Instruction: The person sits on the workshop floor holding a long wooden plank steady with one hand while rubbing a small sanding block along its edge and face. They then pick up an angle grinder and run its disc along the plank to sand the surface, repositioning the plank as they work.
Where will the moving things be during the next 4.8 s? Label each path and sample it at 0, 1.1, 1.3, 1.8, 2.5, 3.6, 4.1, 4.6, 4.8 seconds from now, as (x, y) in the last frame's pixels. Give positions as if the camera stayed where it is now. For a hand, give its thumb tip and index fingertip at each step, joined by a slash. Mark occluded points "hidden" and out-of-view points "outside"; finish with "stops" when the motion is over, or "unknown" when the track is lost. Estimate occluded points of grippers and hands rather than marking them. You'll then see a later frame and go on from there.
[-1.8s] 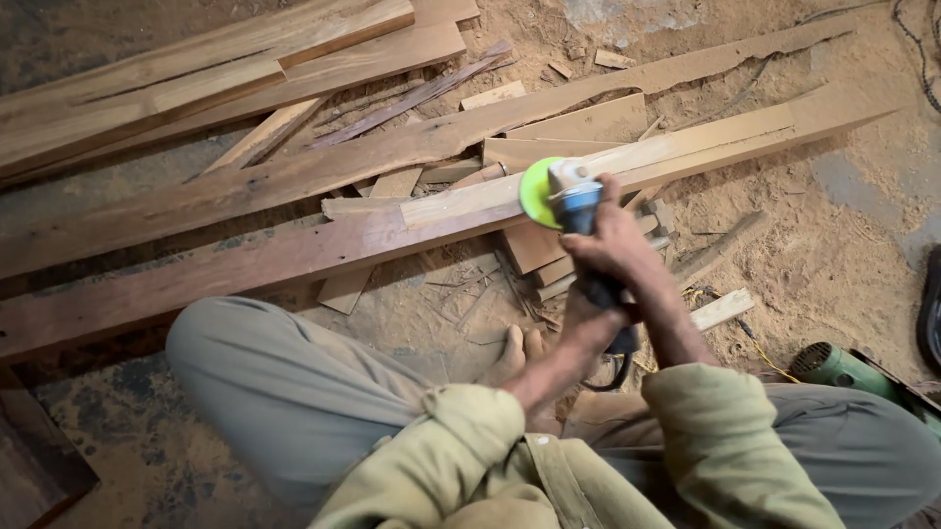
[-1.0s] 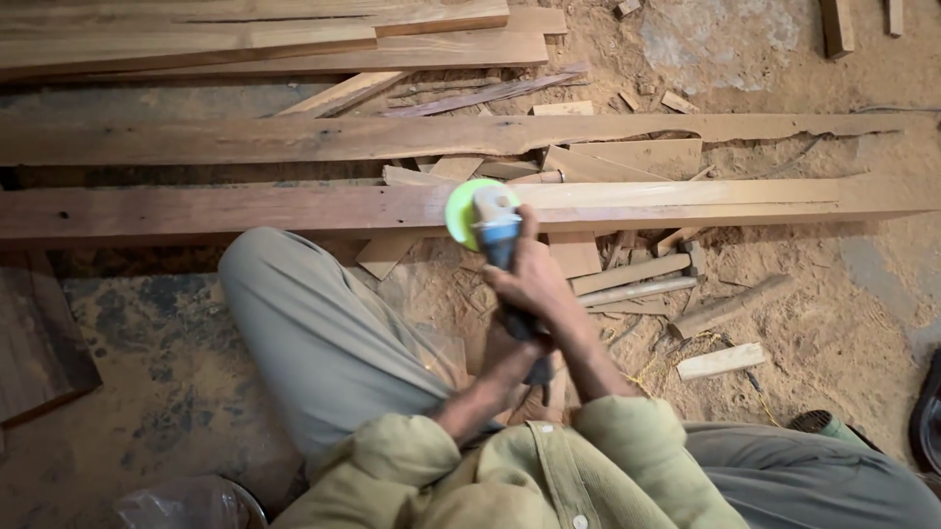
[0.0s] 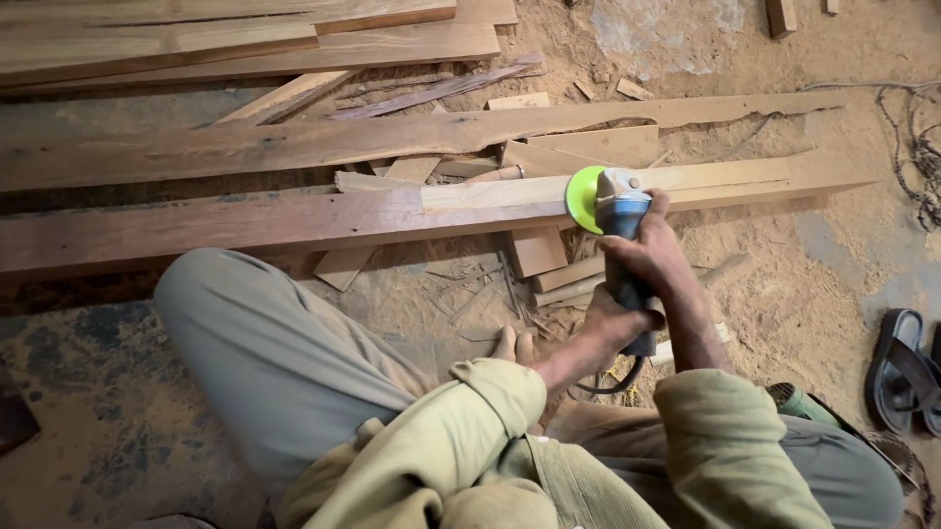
blue angle grinder with green disc: (619, 238) (474, 264) (534, 258) (429, 255) (489, 251) (684, 262) (552, 242) (677, 291) (735, 298)
left hand: (662, 320)/(655, 291) (533, 346)/(523, 325) (581, 343)/(569, 316) (495, 323)/(482, 301) (541, 333)/(531, 315) (697, 336)/(692, 317) (573, 341)/(571, 338) (693, 366)/(676, 356) (634, 318)/(622, 273)
right hand: (605, 239)/(651, 190) (461, 280)/(492, 211) (523, 270)/(554, 211) (424, 275)/(451, 200) (475, 262)/(514, 199) (666, 253)/(717, 234) (551, 260)/(602, 193) (661, 287)/(712, 255) (729, 287)/(781, 270)

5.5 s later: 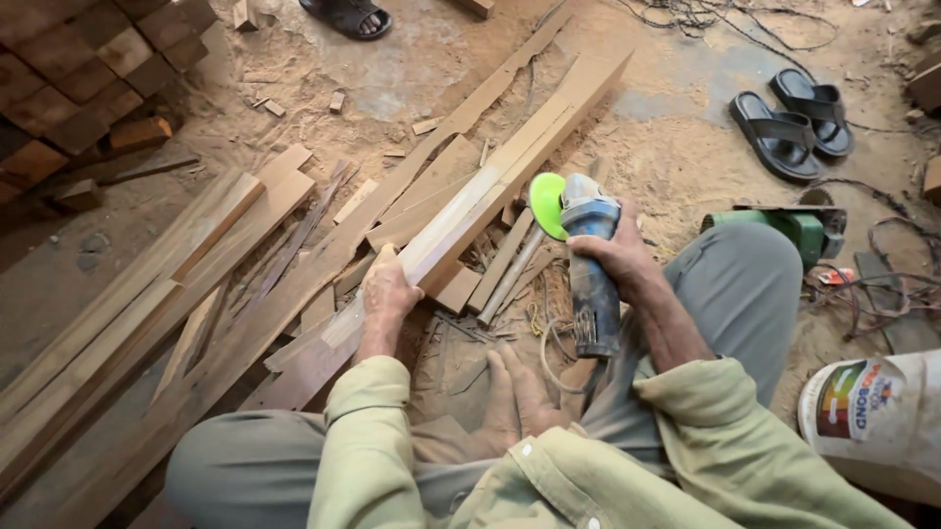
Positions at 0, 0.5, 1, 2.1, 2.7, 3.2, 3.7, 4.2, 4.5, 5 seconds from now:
blue angle grinder with green disc: (588, 244) (554, 266) (434, 323) (510, 209) (424, 310) (418, 306) (476, 249) (489, 235) (413, 320) (393, 306)
long reddish wooden plank with pale inset: (385, 291) (321, 343) (321, 364) stops
left hand: (420, 292)/(394, 252) (313, 394)/(274, 353) (461, 397)/(432, 383) (569, 237)/(553, 219) (498, 349)/(467, 326) (508, 373)/(510, 348) (537, 278)/(525, 261) (540, 278)/(519, 255) (486, 356)/(469, 336) (462, 318)/(449, 306)
right hand: (572, 241)/(605, 202) (536, 263)/(572, 217) (420, 332)/(420, 257) (502, 220)/(510, 172) (416, 316)/(420, 258) (407, 317)/(399, 254) (466, 260)/(463, 204) (476, 235)/(496, 192) (402, 331)/(399, 266) (393, 317)/(391, 250)

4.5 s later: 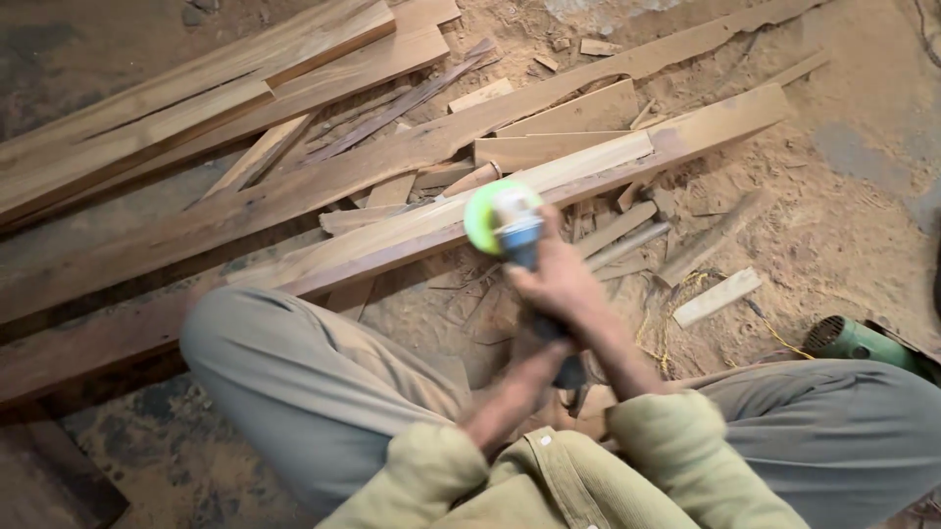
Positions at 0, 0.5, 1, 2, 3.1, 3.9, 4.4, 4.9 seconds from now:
blue angle grinder with green disc: (526, 262) (518, 238) (641, 192) (595, 212) (674, 176) (671, 182) (671, 184) (534, 251)
left hand: (580, 338)/(567, 305) (590, 295)/(574, 270) (703, 253)/(688, 226) (637, 290)/(625, 252) (713, 248)/(695, 215) (708, 255)/(695, 218) (699, 258)/(689, 225) (594, 315)/(579, 292)
right hand: (513, 267)/(545, 200) (511, 249)/(543, 176) (619, 197)/(653, 139) (574, 213)/(613, 157) (658, 168)/(702, 139) (656, 173)/(701, 143) (652, 173)/(699, 136) (526, 254)/(549, 194)

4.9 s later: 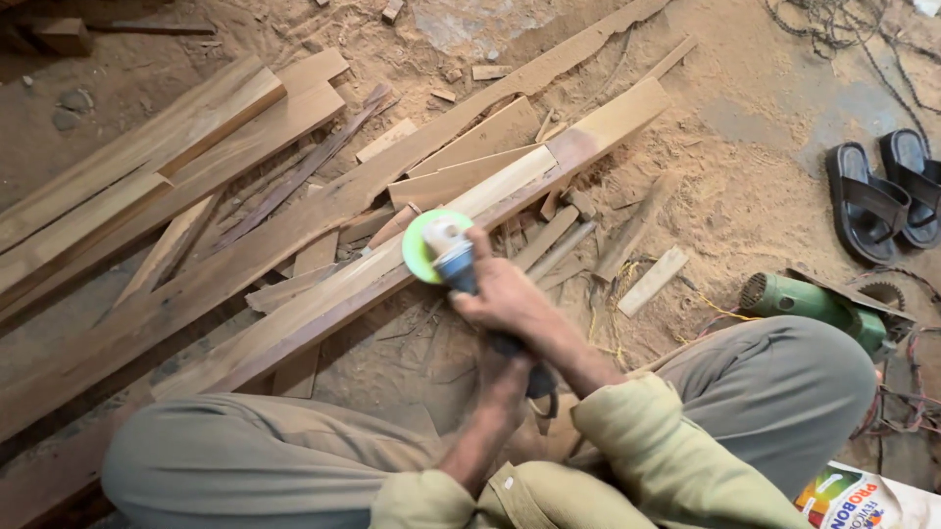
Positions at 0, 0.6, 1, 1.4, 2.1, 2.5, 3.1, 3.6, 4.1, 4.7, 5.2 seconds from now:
blue angle grinder with green disc: (469, 287) (514, 238) (574, 195) (575, 197) (567, 195) (565, 192) (513, 287) (456, 288) (526, 229) (466, 300) (460, 294)
left hand: (539, 338)/(522, 316) (579, 293)/(560, 269) (630, 251)/(612, 221) (628, 253)/(611, 226) (621, 260)/(603, 231) (620, 247)/(599, 217) (576, 344)/(556, 310) (537, 334)/(531, 322) (602, 273)/(587, 249) (527, 334)/(512, 313) (511, 341)/(502, 324)
right hand: (461, 293)/(472, 228) (502, 249)/(509, 188) (560, 198)/(583, 152) (559, 196)/(588, 153) (552, 201)/(575, 151) (554, 199)/(574, 152) (501, 290)/(502, 241) (448, 306)/(454, 225) (515, 239)/(523, 178) (457, 303)/(462, 231) (457, 306)/(452, 242)

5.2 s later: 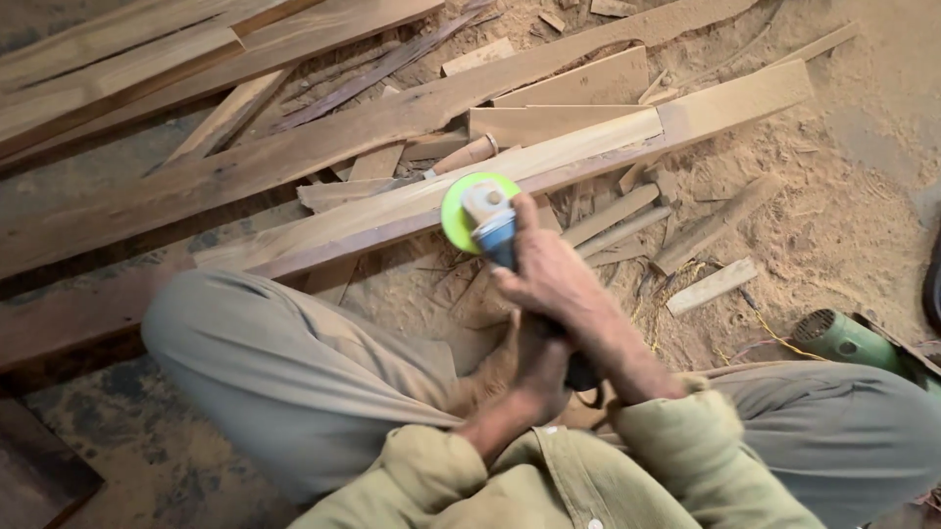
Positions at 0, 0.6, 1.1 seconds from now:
blue angle grinder with green disc: (509, 257) (614, 218) (652, 212)
left hand: (546, 324)/(542, 304) (692, 294)/(673, 260) (685, 293)/(677, 267)
right hand: (502, 269)/(520, 199) (596, 226)/(627, 162) (633, 200)/(683, 173)

